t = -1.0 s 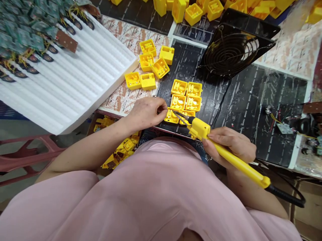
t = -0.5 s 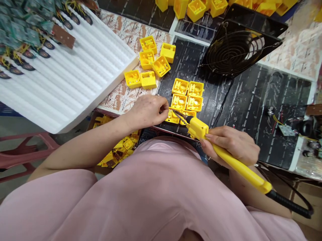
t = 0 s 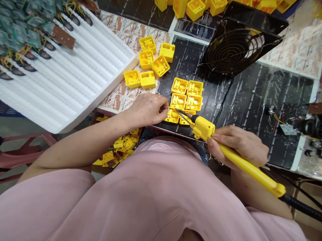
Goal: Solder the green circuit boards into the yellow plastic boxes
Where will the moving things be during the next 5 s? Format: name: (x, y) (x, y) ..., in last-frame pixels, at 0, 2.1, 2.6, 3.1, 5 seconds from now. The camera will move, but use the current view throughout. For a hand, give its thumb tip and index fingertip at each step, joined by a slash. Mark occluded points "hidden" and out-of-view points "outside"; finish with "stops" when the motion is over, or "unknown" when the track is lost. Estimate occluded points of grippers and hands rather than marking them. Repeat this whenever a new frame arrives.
yellow soldering iron: (229, 153) hidden hidden (219, 126) hidden
wired circuit board with brown back: (63, 37) (63, 37) (56, 34) (145, 89) hidden
left hand: (164, 109)/(163, 110) (166, 117)/(165, 118) (47, 26)/(63, 30) (144, 78)/(155, 78) (168, 97)/(168, 99)

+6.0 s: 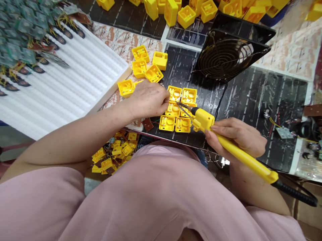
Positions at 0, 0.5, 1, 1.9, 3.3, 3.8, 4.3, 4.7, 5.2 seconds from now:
yellow soldering iron: (227, 144) (233, 148) (222, 146) (227, 148) (233, 131) (229, 136) (226, 135) (229, 134) (215, 122)
wired circuit board with brown back: hidden hidden hidden hidden hidden (63, 39) (71, 43) (101, 59) (158, 89)
left hand: (163, 103)/(161, 105) (164, 109)/(162, 110) stops
right hand: (203, 131)/(210, 133) (205, 136)/(213, 130) (199, 137)/(206, 139) (201, 139)/(207, 140) (213, 117)/(224, 107) (208, 122)/(220, 111) (207, 122)/(218, 111) (212, 126)/(226, 106) (188, 118)/(186, 108)

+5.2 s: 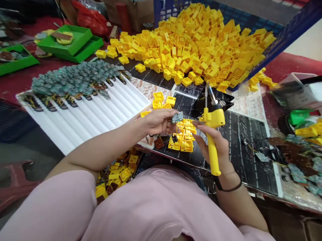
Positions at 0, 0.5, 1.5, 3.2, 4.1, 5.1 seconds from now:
yellow soldering iron: (212, 137) (207, 127) (221, 139) (268, 139) (210, 141) (219, 140)
wired circuit board with brown back: (177, 117) (187, 121) (194, 132) hidden hidden hidden
left hand: (178, 112)/(179, 115) (173, 131)/(181, 128) (150, 115)/(149, 119) (173, 120)/(172, 121) stops
right hand: (195, 136)/(196, 128) (191, 125)/(192, 119) (197, 134)/(205, 127) (268, 142)/(279, 132) (195, 135)/(204, 136) (202, 137)/(213, 125)

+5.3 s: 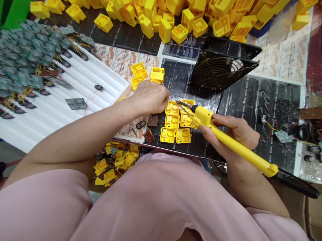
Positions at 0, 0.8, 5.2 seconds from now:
left hand: (163, 101)/(161, 105) (162, 108)/(162, 109) unknown
right hand: (198, 128)/(210, 121) (191, 131)/(204, 131) unknown

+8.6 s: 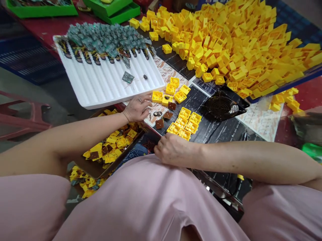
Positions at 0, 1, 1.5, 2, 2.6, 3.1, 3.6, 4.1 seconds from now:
yellow plastic box: (174, 129) (170, 121) (100, 37) hidden hidden hidden hidden hidden
yellow plastic box: (181, 122) (176, 119) (154, 76) hidden hidden hidden hidden hidden
yellow plastic box: (185, 113) (183, 112) (156, 53) hidden hidden hidden hidden hidden
yellow plastic box: (157, 96) (157, 96) (157, 96) (157, 96) (154, 100) (151, 103) (156, 102) (154, 107)
yellow plastic box: (167, 100) (167, 100) (167, 100) (167, 100) (170, 102) (172, 118) (168, 118) (174, 134)
yellow plastic box: (180, 96) (180, 96) (180, 96) (180, 96) (181, 95) (180, 105) (182, 110) (184, 122)
wired circuit board with brown back: (159, 124) (142, 99) (127, 79) hidden hidden hidden hidden hidden
left hand: (148, 111)/(152, 109) (176, 112)/(181, 112) (123, 49)/(138, 62) unknown
right hand: (159, 152)/(161, 152) (194, 137)/(201, 125) (187, 137)/(197, 122) (186, 135)/(191, 122) (176, 98)/(180, 87) (178, 109)/(178, 101) (182, 115)/(178, 104) (181, 121)/(176, 114)

